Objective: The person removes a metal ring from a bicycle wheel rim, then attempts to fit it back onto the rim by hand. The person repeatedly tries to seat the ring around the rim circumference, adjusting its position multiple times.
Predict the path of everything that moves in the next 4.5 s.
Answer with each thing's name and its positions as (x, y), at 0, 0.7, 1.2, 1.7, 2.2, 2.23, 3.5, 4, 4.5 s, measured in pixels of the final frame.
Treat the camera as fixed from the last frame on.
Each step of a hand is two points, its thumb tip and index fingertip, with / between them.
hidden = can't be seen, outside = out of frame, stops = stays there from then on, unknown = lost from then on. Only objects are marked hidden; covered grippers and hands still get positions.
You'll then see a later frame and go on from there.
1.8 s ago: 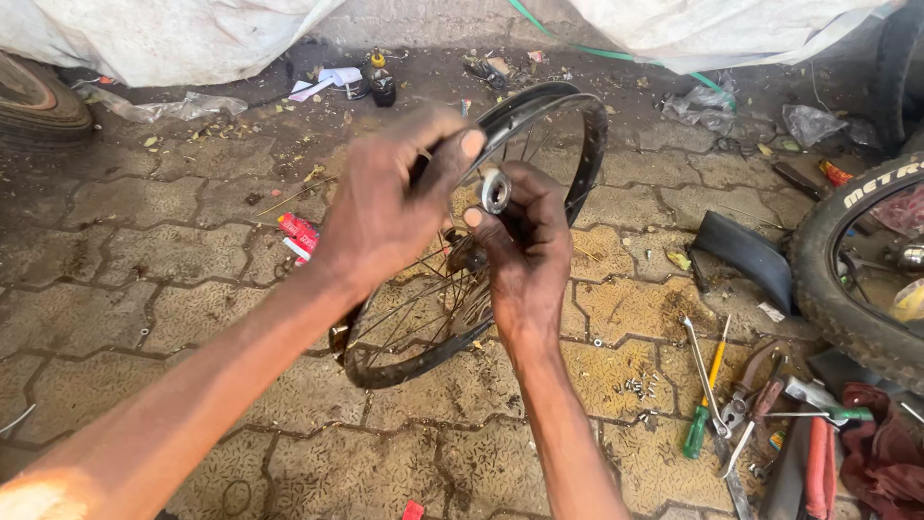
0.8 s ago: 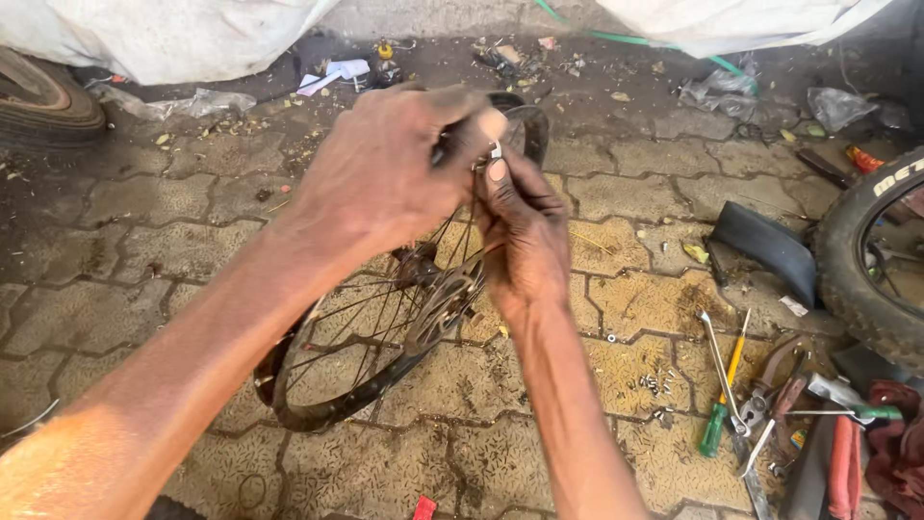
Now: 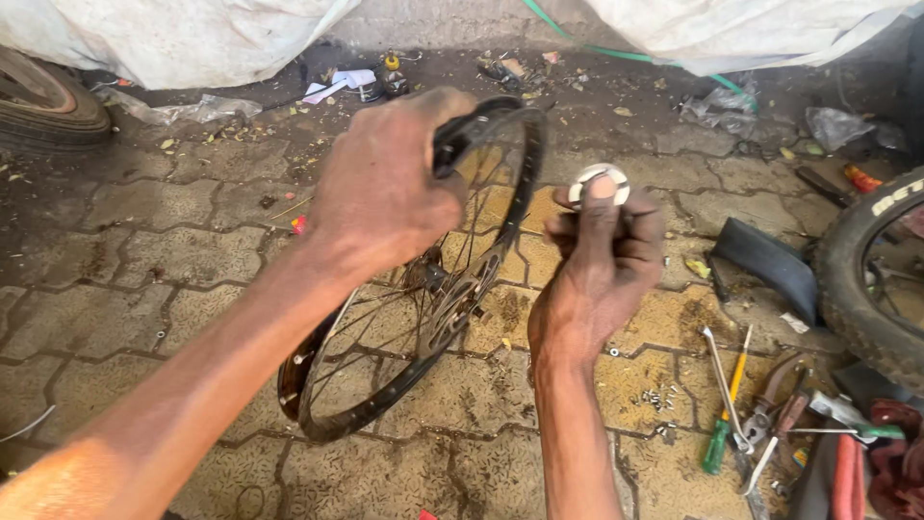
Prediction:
black spoked bicycle wheel: (426, 272) (438, 304) (467, 308) (465, 313) (464, 313) (464, 313) (439, 299) (444, 273) (453, 277)
silver ring-shaped spoke wrench: (599, 186) (590, 150) (661, 136) (587, 151) (615, 160) (634, 144) (572, 171) (554, 335) hidden
left hand: (433, 183)/(457, 125) (465, 234)/(470, 176) (509, 247)/(514, 182) (519, 243)/(515, 192) (519, 246)/(522, 204) (520, 246)/(522, 205) (515, 194)/(519, 195) (494, 153)/(500, 134) (496, 130)/(499, 127)
right hand: (581, 186)/(579, 191) (574, 163)/(585, 144) (652, 125)/(636, 120) (592, 147)/(597, 145) (623, 151)/(633, 138) (636, 145)/(649, 129) (581, 180)/(576, 144) (541, 272)/(532, 266) (444, 291)/(432, 279)

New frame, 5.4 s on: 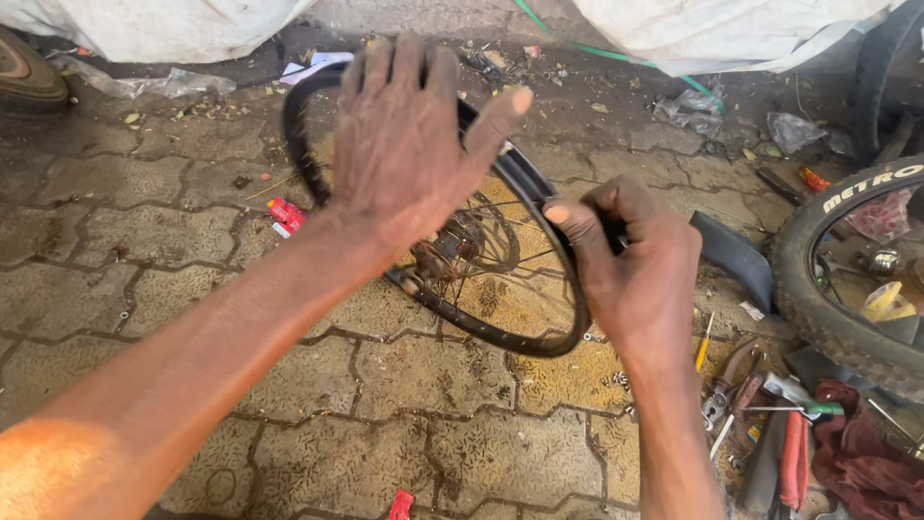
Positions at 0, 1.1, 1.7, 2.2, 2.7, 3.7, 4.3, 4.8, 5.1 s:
black spoked bicycle wheel: (445, 231) (439, 205) (433, 220) stops
left hand: (513, 106)/(446, 96) (557, 160)/(558, 158) (539, 150)/(540, 156) (537, 141)/(532, 140) (553, 143)/(537, 137) (546, 128)/(545, 123) (551, 131)/(546, 112) (551, 133)/(546, 125) (551, 131)/(547, 127)
right hand: (569, 205)/(587, 211) (586, 183)/(599, 195) (579, 185)/(589, 180) (593, 201)/(607, 214) (589, 199)/(595, 199) (596, 191)/(601, 198) (596, 186)/(602, 197) (594, 196)/(599, 198) (593, 196)/(599, 194)

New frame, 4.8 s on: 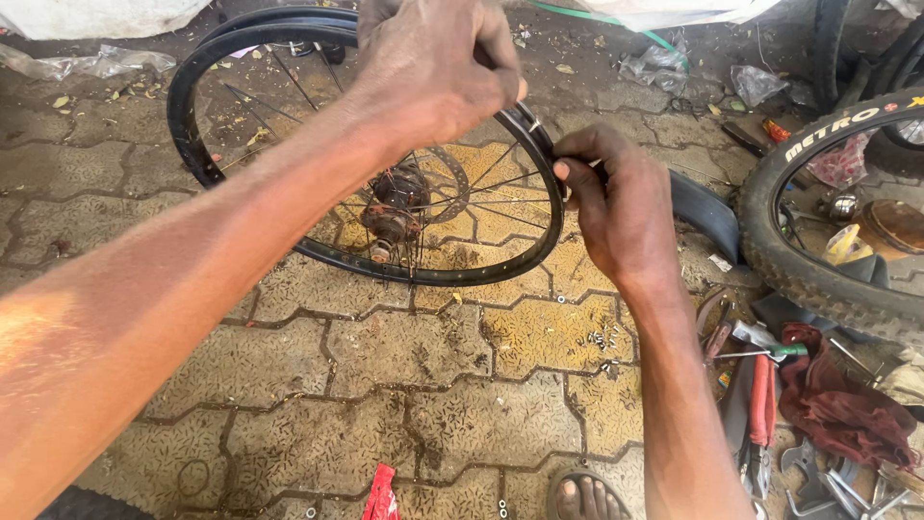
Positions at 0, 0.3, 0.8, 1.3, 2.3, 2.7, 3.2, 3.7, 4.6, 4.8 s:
right hand: (559, 160)/(565, 162) (558, 159)/(564, 158) (561, 160)/(568, 162) (557, 153)/(574, 163) (562, 155)/(570, 162) (593, 166)/(597, 163) (599, 333)/(603, 334) (577, 217)/(571, 240) (568, 204)/(567, 207) (568, 204)/(566, 208)

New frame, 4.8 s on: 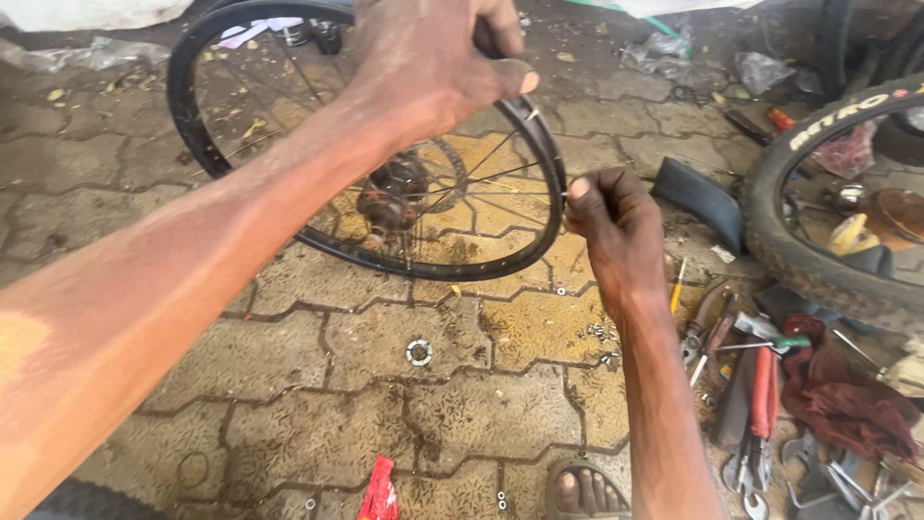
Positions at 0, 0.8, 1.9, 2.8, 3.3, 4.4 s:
black spoked bicycle wheel: (393, 181) (392, 185) (398, 177) (406, 160) (406, 163) (404, 167)
left hand: (519, 79)/(503, 67) (540, 78)/(504, 83) (521, 79)/(524, 82) (507, 93)/(546, 109) (524, 106)/(533, 106) (528, 105)/(515, 82)
right hand: (570, 196)/(568, 200) (579, 188)/(574, 199) (579, 199)/(576, 200) (569, 193)/(575, 182) (568, 193)/(570, 196) (575, 191)/(572, 196)

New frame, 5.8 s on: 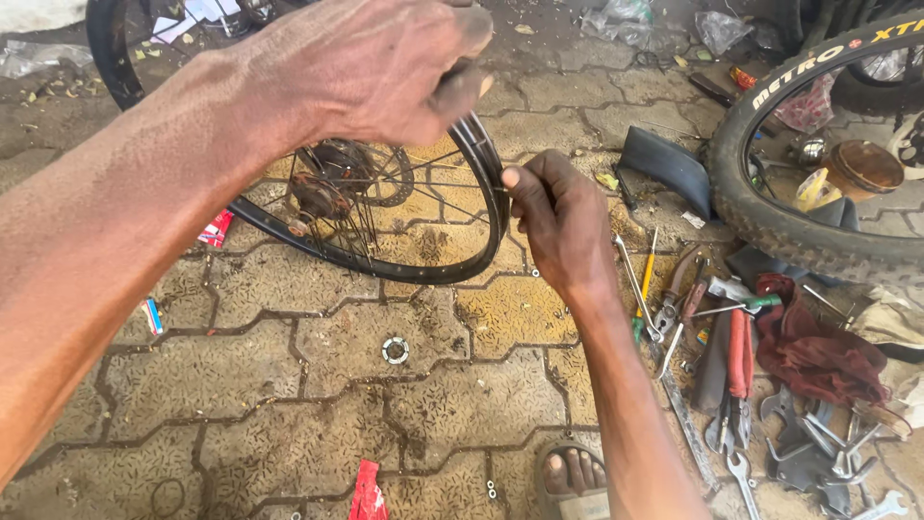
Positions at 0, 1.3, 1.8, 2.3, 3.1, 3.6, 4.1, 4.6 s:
black spoked bicycle wheel: (326, 170) (322, 152) (270, 162) (287, 166) (318, 203) (315, 197) (315, 198) (312, 207)
left hand: (458, 81)/(418, 71) (428, 87)/(392, 42) unknown
right hand: (511, 177)/(516, 194) (570, 252)/(572, 244) (371, 137)/(371, 42) (444, 134)/(449, 62) (459, 81)/(476, 77) (471, 86)/(494, 106) (476, 104)/(486, 105) (484, 108)/(502, 101)

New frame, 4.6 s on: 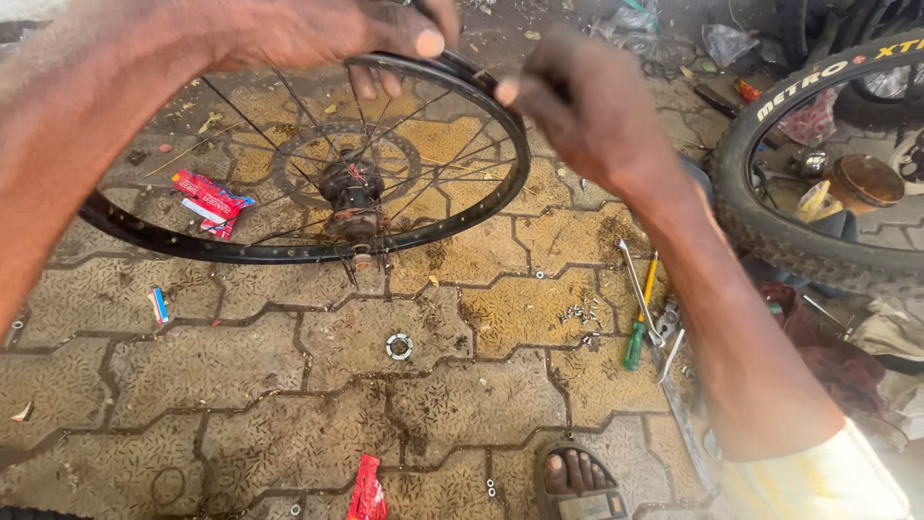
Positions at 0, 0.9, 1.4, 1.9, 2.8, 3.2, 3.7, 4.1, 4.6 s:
black spoked bicycle wheel: (346, 185) (355, 181) (365, 186) (360, 187) stops
left hand: (441, 43)/(445, 52) (471, 47)/(449, 52) (469, 45)/(443, 48) (463, 33)/(449, 35) (462, 39)/(442, 38) (462, 43)/(443, 43) (469, 34)/(450, 41) stops
right hand: (512, 97)/(529, 91) (516, 83)/(522, 76) (515, 69)/(532, 73) (517, 74)/(529, 80) (509, 68)/(524, 77) (510, 73)/(512, 72) (512, 66)/(520, 73) (513, 60)/(523, 71) (503, 59)/(505, 64)

